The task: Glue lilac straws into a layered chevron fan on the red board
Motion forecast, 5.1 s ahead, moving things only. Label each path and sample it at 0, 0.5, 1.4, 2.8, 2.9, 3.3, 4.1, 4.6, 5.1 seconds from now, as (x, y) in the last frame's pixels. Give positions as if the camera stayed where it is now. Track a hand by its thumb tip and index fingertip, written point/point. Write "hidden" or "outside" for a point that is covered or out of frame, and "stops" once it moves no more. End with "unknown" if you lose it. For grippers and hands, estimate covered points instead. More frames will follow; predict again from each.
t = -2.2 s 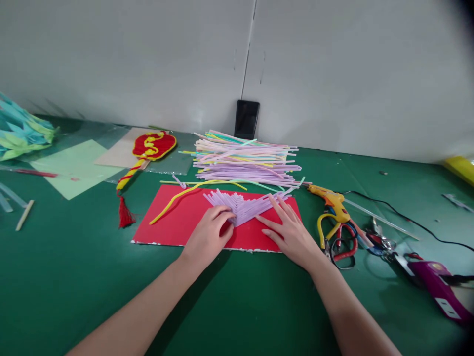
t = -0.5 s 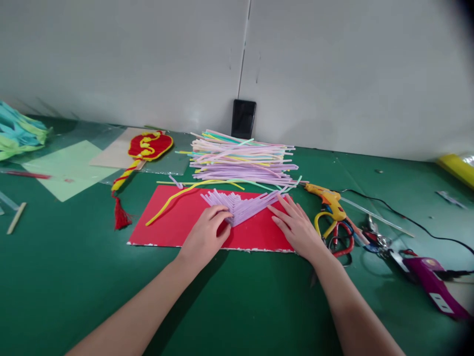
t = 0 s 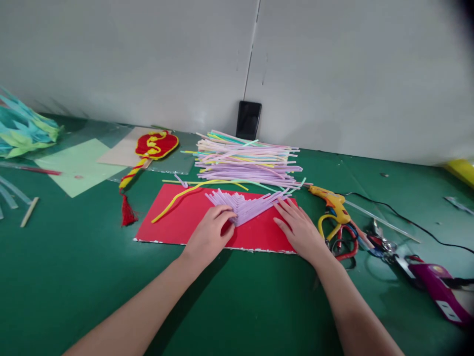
lilac chevron fan of straws: (242, 209) (240, 208) (246, 207) (227, 212) (231, 217) (245, 223) (243, 222) (241, 221) (227, 202)
yellow hot glue gun: (333, 201) (333, 201) (333, 201) (333, 201) (333, 201) (333, 198) (326, 197) (342, 187) (348, 183)
left hand: (231, 224)/(239, 217) (226, 219)/(235, 209) (246, 212)/(252, 199) (214, 211)/(212, 209) (216, 215)/(217, 216) (240, 225)/(245, 221) (242, 210)/(243, 204) (241, 208)/(241, 203) (226, 189)/(225, 191)
right hand: (276, 221)/(273, 203) (284, 213)/(280, 197) (307, 207)/(297, 201) (309, 207)/(301, 201) (309, 207)/(300, 202) (332, 205)/(325, 200) (334, 206)/(337, 210) (344, 204)/(353, 197) (328, 193)/(335, 193)

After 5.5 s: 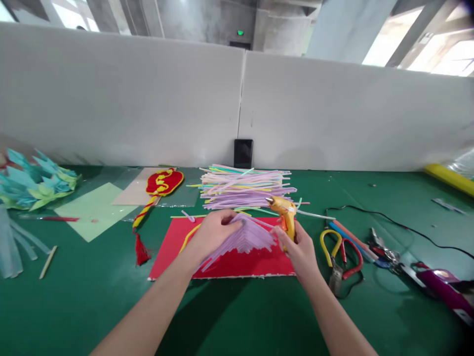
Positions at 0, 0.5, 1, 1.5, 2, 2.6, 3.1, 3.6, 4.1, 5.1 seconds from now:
lilac chevron fan of straws: (244, 235) (252, 244) (249, 241) (246, 237) (246, 237) (246, 238) (246, 238) (244, 237) (241, 233) (242, 234)
left hand: (242, 221)/(241, 225) (254, 231)/(254, 233) (248, 228)/(250, 214) (243, 225)/(245, 209) (244, 225)/(246, 210) (244, 226)/(247, 210) (243, 226)/(246, 211) (242, 225)/(245, 210) (238, 220)/(239, 206) (239, 221)/(241, 206)
right hand: (277, 226)/(278, 229) (276, 229)/(275, 224) (279, 230)/(287, 230) (279, 230)/(285, 224) stops

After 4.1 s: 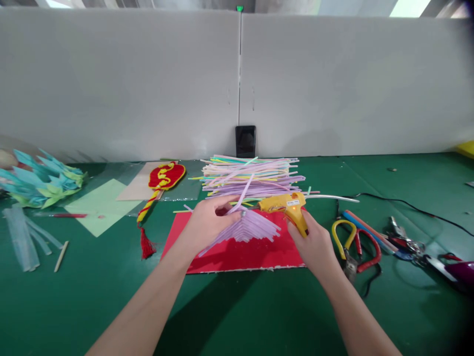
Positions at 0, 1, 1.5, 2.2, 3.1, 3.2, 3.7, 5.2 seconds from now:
lilac chevron fan of straws: (243, 226) (244, 227) (244, 227) (239, 223) (242, 225) (242, 225) (240, 233) (249, 241)
yellow hot glue gun: (288, 205) (290, 202) (290, 203) (292, 203) (299, 204) (299, 204) (305, 201) (291, 212)
left hand: (240, 213)/(240, 197) (241, 213)/(242, 198) (240, 213)/(242, 196) (235, 208)/(236, 193) (237, 212)/(239, 195) (237, 212)/(239, 195) (241, 218)/(240, 208) (246, 226)/(247, 226)
right hand: (289, 222)/(294, 212) (287, 220)/(293, 214) (290, 220)/(294, 211) (289, 220)/(297, 212) (293, 221)/(301, 227) (294, 222)/(300, 225) (294, 218)/(304, 225) (276, 232)/(271, 230)

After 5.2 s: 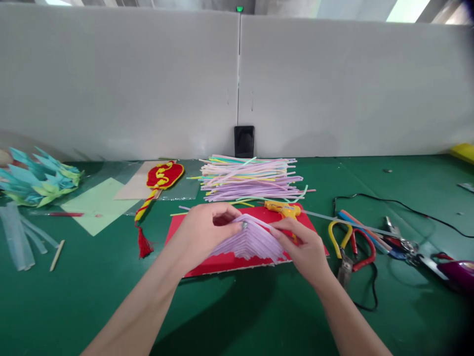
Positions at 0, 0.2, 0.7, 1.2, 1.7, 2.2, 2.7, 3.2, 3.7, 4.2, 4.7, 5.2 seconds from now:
lilac chevron fan of straws: (247, 240) (245, 239) (240, 233) (236, 235) stops
left hand: (243, 224)/(244, 225) (241, 222)/(243, 222) (236, 217)/(236, 213) (233, 219)/(234, 214) (233, 219)/(234, 214) (233, 215)/(233, 214) (233, 215)/(233, 213) (232, 215)/(233, 213) (231, 212)/(233, 214) (233, 218)/(232, 217) (229, 212)/(227, 215) (219, 207)/(223, 213)
right hand: (273, 231)/(268, 229) (274, 231)/(270, 232) (266, 232)/(259, 227) (262, 232)/(257, 232) (261, 233)/(257, 234) stops

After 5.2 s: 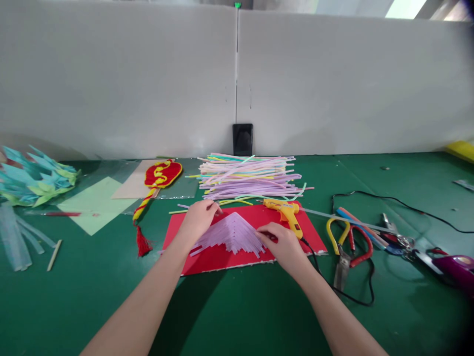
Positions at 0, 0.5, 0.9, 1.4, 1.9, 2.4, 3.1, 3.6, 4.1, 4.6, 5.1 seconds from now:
yellow hot glue gun: (287, 209) (287, 209) (287, 209) (287, 209) (287, 209) (285, 210) (261, 206) (242, 202) (267, 211) (272, 215) (273, 216)
left hand: (217, 205)/(222, 212) (226, 224)/(230, 208) (226, 221)/(227, 214) (222, 219)/(224, 215) (224, 219)/(225, 208) (229, 211)/(233, 205) (269, 223)/(272, 228) (255, 209)/(258, 211) (273, 227)/(279, 239) (273, 230)/(280, 254) (274, 234)/(282, 256)
right hand: (258, 233)/(256, 235) (262, 228)/(258, 226) (263, 228)/(258, 230) (241, 265)/(231, 240) (254, 238)/(248, 228) (285, 219)/(292, 225) (269, 228)/(272, 220) (284, 224)/(277, 217) (313, 227)/(313, 216) (332, 238)/(321, 229) (330, 236)/(317, 235)

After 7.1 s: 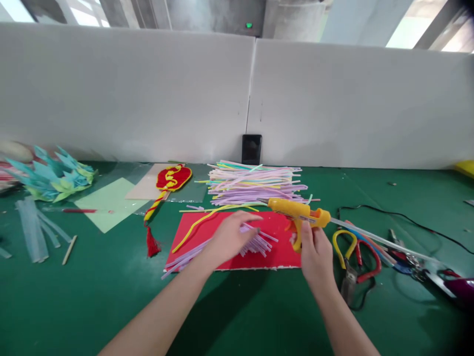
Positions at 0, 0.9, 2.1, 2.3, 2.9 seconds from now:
lilac chevron fan of straws: (248, 241) (240, 244) (248, 211) (251, 217) (253, 220)
left hand: (257, 230)/(262, 218) (236, 233)/(235, 226) (241, 212)/(245, 209) (243, 214)/(245, 211) (245, 218)/(246, 205)
right hand: (301, 222)/(295, 238) (290, 224)/(299, 224) (290, 231)/(301, 232) (290, 231)/(300, 232) (288, 232)/(299, 236)

